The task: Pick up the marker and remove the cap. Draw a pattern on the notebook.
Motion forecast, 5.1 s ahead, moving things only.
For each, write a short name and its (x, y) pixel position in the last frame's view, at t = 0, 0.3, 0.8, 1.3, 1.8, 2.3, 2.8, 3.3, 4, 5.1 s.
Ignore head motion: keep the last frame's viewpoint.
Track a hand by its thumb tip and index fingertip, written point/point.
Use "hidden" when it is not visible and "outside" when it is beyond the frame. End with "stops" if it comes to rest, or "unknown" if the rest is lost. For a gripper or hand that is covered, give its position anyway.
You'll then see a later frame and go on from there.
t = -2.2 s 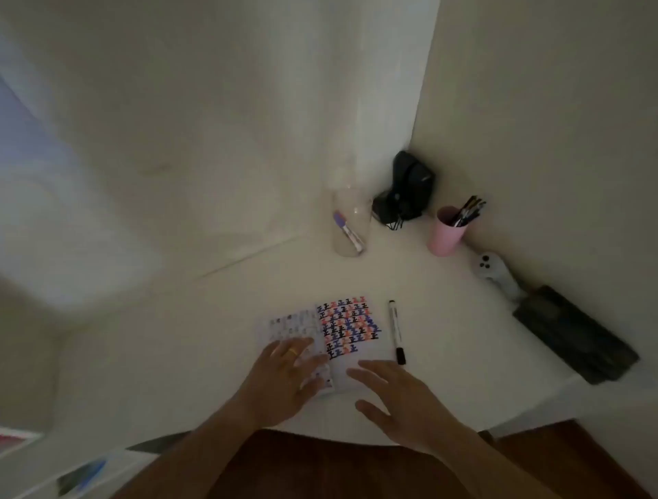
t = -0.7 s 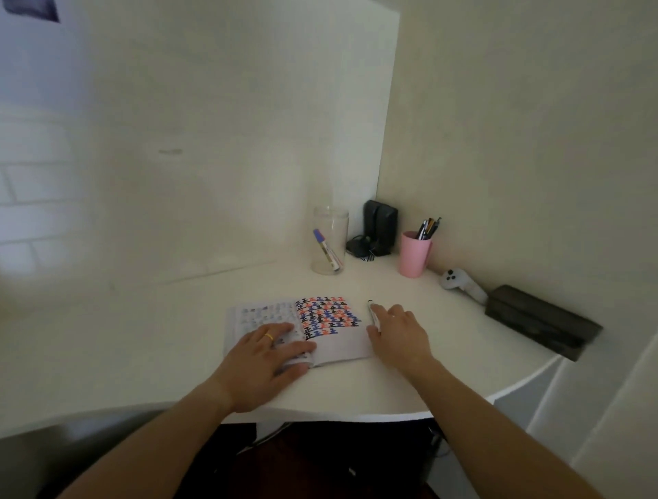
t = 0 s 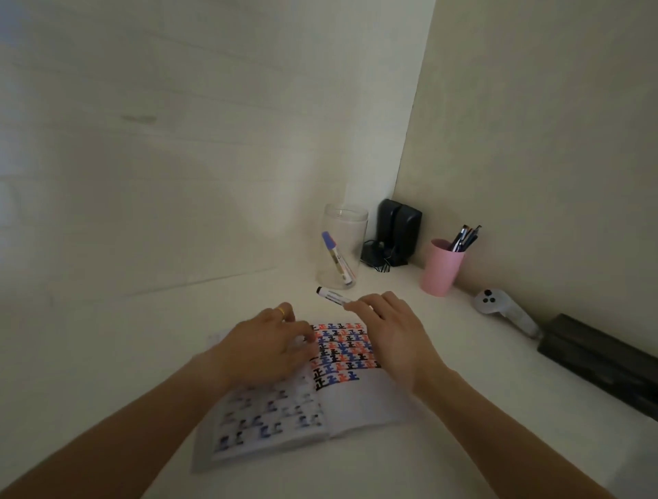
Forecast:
white marker with black ends: (340, 299) (344, 317) (380, 303) (386, 301) (416, 305) (405, 326) (416, 342) stops
black marker cap: hidden (315, 322) (331, 320) (323, 315) (315, 311) (321, 344) stops
left hand: (319, 343)/(315, 336) (326, 325)/(316, 310) (346, 322)/(341, 314) (351, 317)/(338, 345) (326, 312)/(317, 319) (332, 348)/(335, 343) stops
right hand: (376, 338)/(350, 305) (359, 330)/(348, 291) (358, 308)/(349, 310) (365, 308)/(356, 314) (395, 303)/(388, 308) (369, 342)/(369, 345) (374, 359)/(376, 361) (374, 361)/(374, 363) stops

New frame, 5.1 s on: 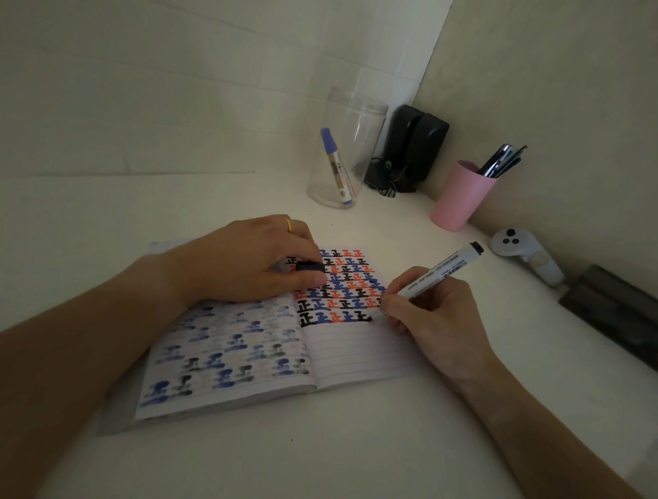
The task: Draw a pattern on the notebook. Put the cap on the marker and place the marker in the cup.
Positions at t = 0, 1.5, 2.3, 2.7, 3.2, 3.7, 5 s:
white marker with black ends: (432, 278) (391, 222) (385, 224) (377, 232) (374, 153) (360, 116) (365, 155)
black marker cap: (309, 266) (314, 212) (321, 226) (314, 229) (311, 169) (347, 149) (376, 189)
left hand: (327, 274)/(330, 267) (309, 220)/(317, 205) (314, 206)/(308, 244) (313, 208)/(294, 245) (274, 181)/(273, 180) (263, 182)/(260, 198) (251, 333)/(244, 299)
right hand: (381, 299)/(383, 304) (377, 220)/(363, 215) (378, 221)/(359, 223) (362, 227)/(349, 224) (412, 148)/(428, 132) (378, 77)/(381, 68) (385, 334)/(390, 317)

